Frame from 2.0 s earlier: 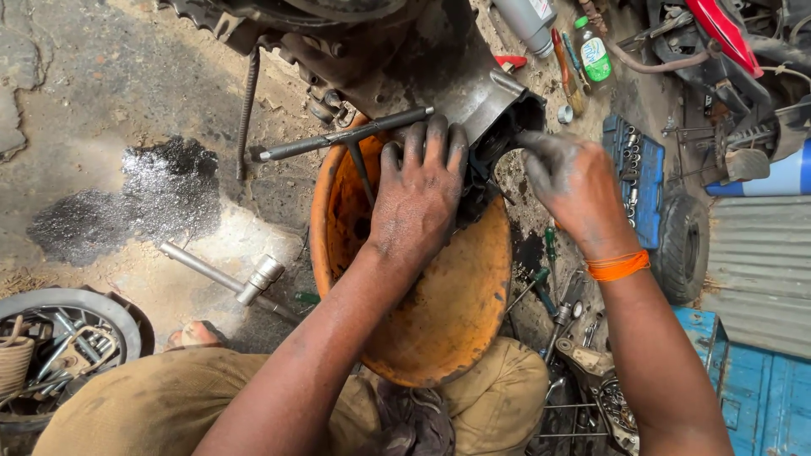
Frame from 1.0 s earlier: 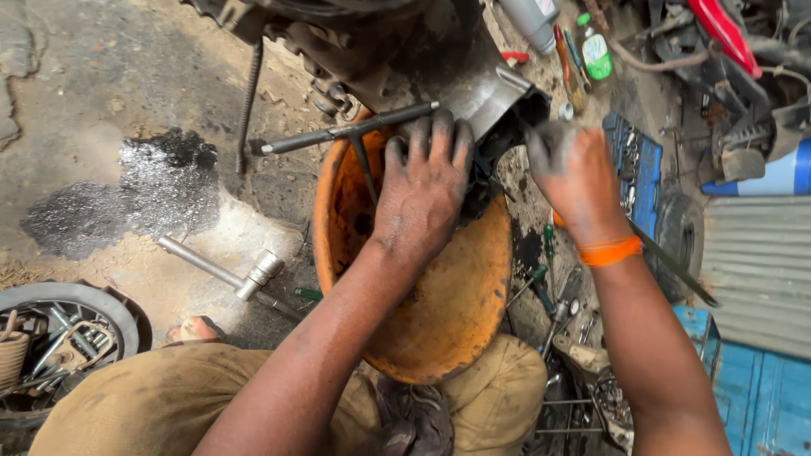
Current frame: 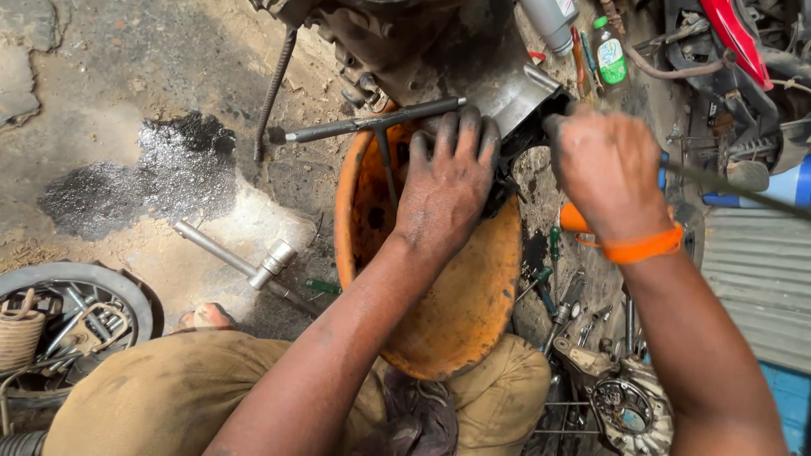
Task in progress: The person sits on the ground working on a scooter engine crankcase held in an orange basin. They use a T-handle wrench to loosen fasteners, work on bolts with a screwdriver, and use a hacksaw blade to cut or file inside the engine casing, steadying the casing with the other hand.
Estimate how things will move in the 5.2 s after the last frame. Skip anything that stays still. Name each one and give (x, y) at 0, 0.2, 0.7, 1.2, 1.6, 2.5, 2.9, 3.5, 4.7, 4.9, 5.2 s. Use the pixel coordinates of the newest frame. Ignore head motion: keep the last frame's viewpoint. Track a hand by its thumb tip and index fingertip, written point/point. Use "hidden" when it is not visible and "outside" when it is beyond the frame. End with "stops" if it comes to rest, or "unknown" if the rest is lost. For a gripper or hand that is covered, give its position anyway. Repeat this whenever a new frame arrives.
green and grey hacksaw blade: (694, 175) (698, 173) (693, 195) (683, 192) (682, 205) (671, 211) (671, 188) (676, 209) (661, 207) (654, 209) (664, 203)
right hand: (557, 131)/(557, 139) (568, 131)/(555, 137) (562, 136)/(553, 139) (563, 138)/(561, 146) (556, 138)/(549, 134) (544, 170)/(539, 150) (555, 137)/(560, 135) (556, 134)/(562, 131) (538, 157)/(533, 142) (547, 145)/(544, 144) (549, 141)/(548, 152)

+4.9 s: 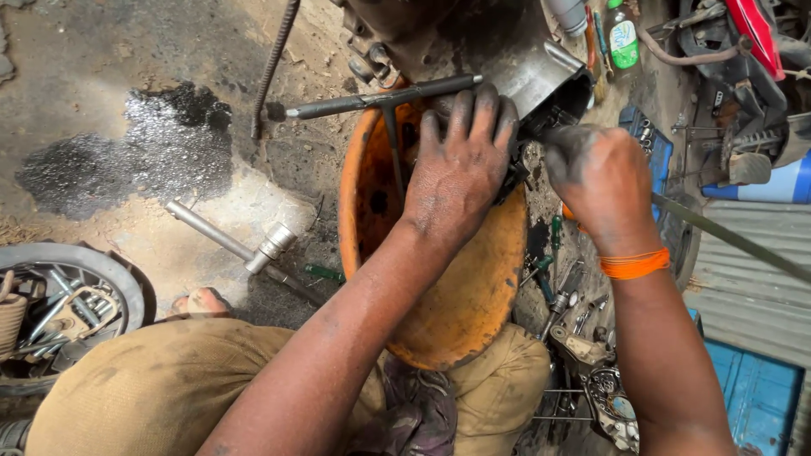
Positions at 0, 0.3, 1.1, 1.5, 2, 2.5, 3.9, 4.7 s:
green and grey hacksaw blade: (674, 209) (685, 203) (682, 237) (637, 225) (627, 257) hidden (604, 206) (603, 199)
left hand: (480, 161)/(503, 97) (474, 163)/(501, 97) (476, 170)/(507, 106) (477, 183)/(508, 108) (478, 177)/(512, 106) (474, 179)/(509, 109) (494, 174)/(515, 108) (484, 169)/(514, 107)
right hand: (564, 136)/(561, 135) (567, 132)/(565, 144) (574, 139)/(573, 140) (565, 148)/(571, 129) (556, 155)/(561, 137) (546, 162)/(554, 141) (534, 154)/(539, 147) (534, 150)/(537, 144)

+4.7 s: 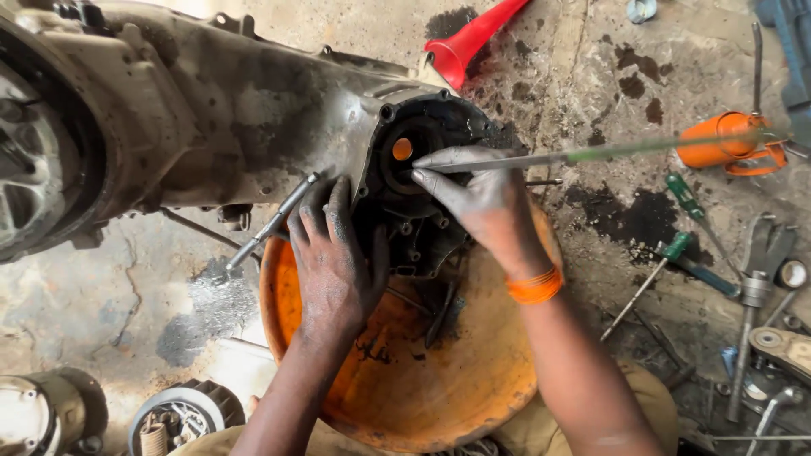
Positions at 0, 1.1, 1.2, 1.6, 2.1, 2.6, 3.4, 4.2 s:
green and grey hacksaw blade: (589, 153) (597, 143) (585, 142) (578, 131) (541, 97) (529, 95) (538, 122) (495, 111)
right hand: (428, 176)/(430, 166) (432, 132)/(439, 130) (428, 134)/(433, 131) (415, 145)/(416, 143) (407, 143)/(409, 142) (405, 149)/(407, 149) (410, 141)/(414, 144) (405, 146)/(410, 148)

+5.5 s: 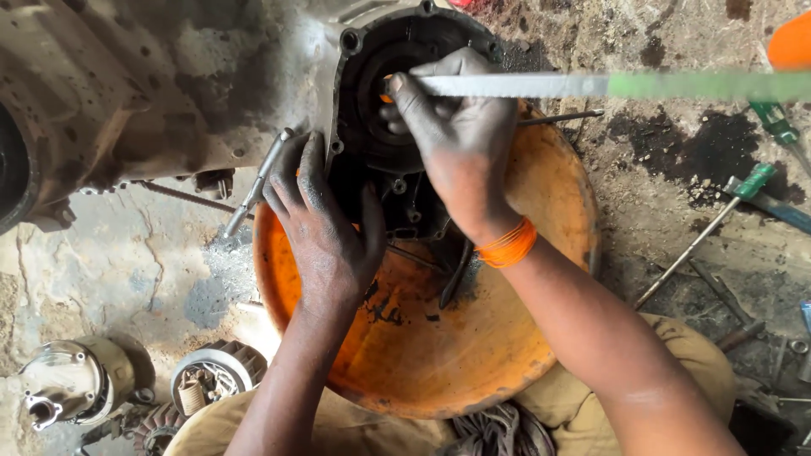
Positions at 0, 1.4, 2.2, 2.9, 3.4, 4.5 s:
green and grey hacksaw blade: (608, 85) (611, 124) (632, 92) (624, 34) (531, 16) (555, 31)
right hand: (409, 73)/(417, 77) (442, 89)/(434, 73) (447, 80)/(441, 65) (437, 67)/(431, 57) (426, 62)/(417, 61) (423, 100)/(419, 88)

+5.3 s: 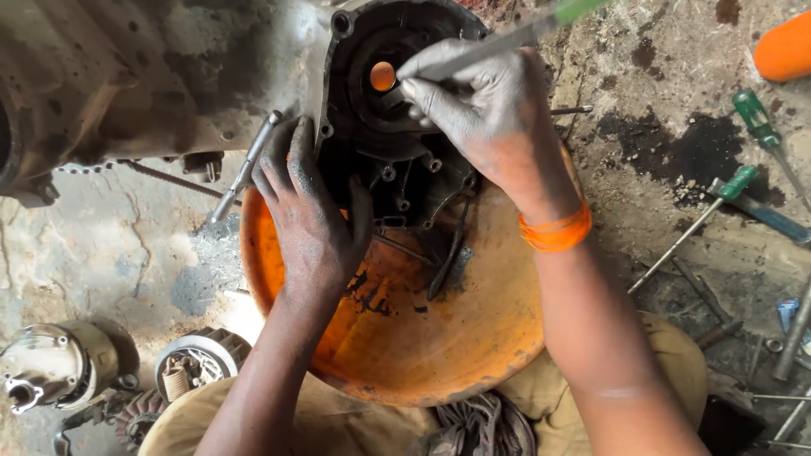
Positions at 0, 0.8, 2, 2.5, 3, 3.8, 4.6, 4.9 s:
green and grey hacksaw blade: (545, 23) (539, 9) (546, 13) outside (557, 27) (559, 33) (595, 13) outside
right hand: (413, 78)/(406, 79) (417, 78)/(408, 73) (407, 72)/(406, 72) (413, 75)/(410, 79) (423, 97)/(421, 90) (426, 103)/(423, 92) (439, 97)/(433, 89) (441, 88)/(439, 83)

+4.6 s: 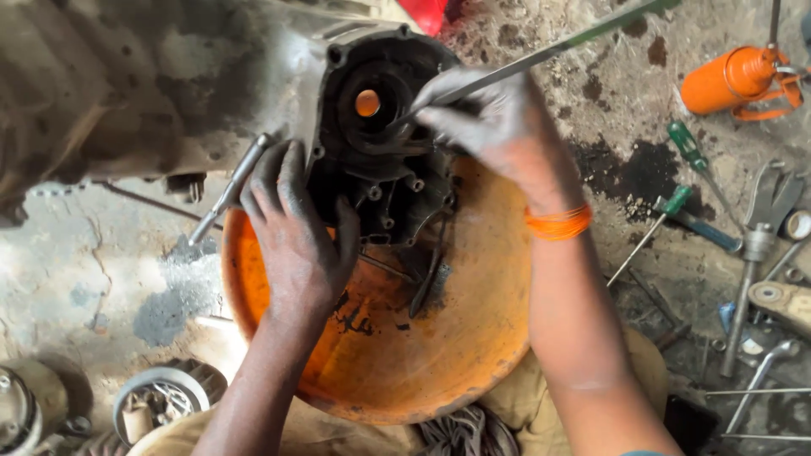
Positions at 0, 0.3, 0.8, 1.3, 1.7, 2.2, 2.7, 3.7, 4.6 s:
green and grey hacksaw blade: (551, 51) (585, 38) (597, 169) (497, 255) (497, 255) (523, 282) (472, 267) (528, 184) (583, 127)
left hand: (336, 203)/(292, 142) (336, 202)/(289, 140) (336, 214)/(286, 148) (337, 223)/(284, 153) (339, 224)/(286, 154) (344, 221)/(288, 152) (349, 216)/(292, 150) (341, 228)/(282, 158) (335, 232)/(276, 167)
right hand: (416, 117)/(412, 110) (419, 109)/(417, 105) (412, 129)/(413, 129) (406, 129)/(405, 136) (408, 125)/(405, 126) (425, 136)/(427, 136) (397, 132)/(388, 128) (425, 120)/(423, 99) (424, 81)/(422, 84)

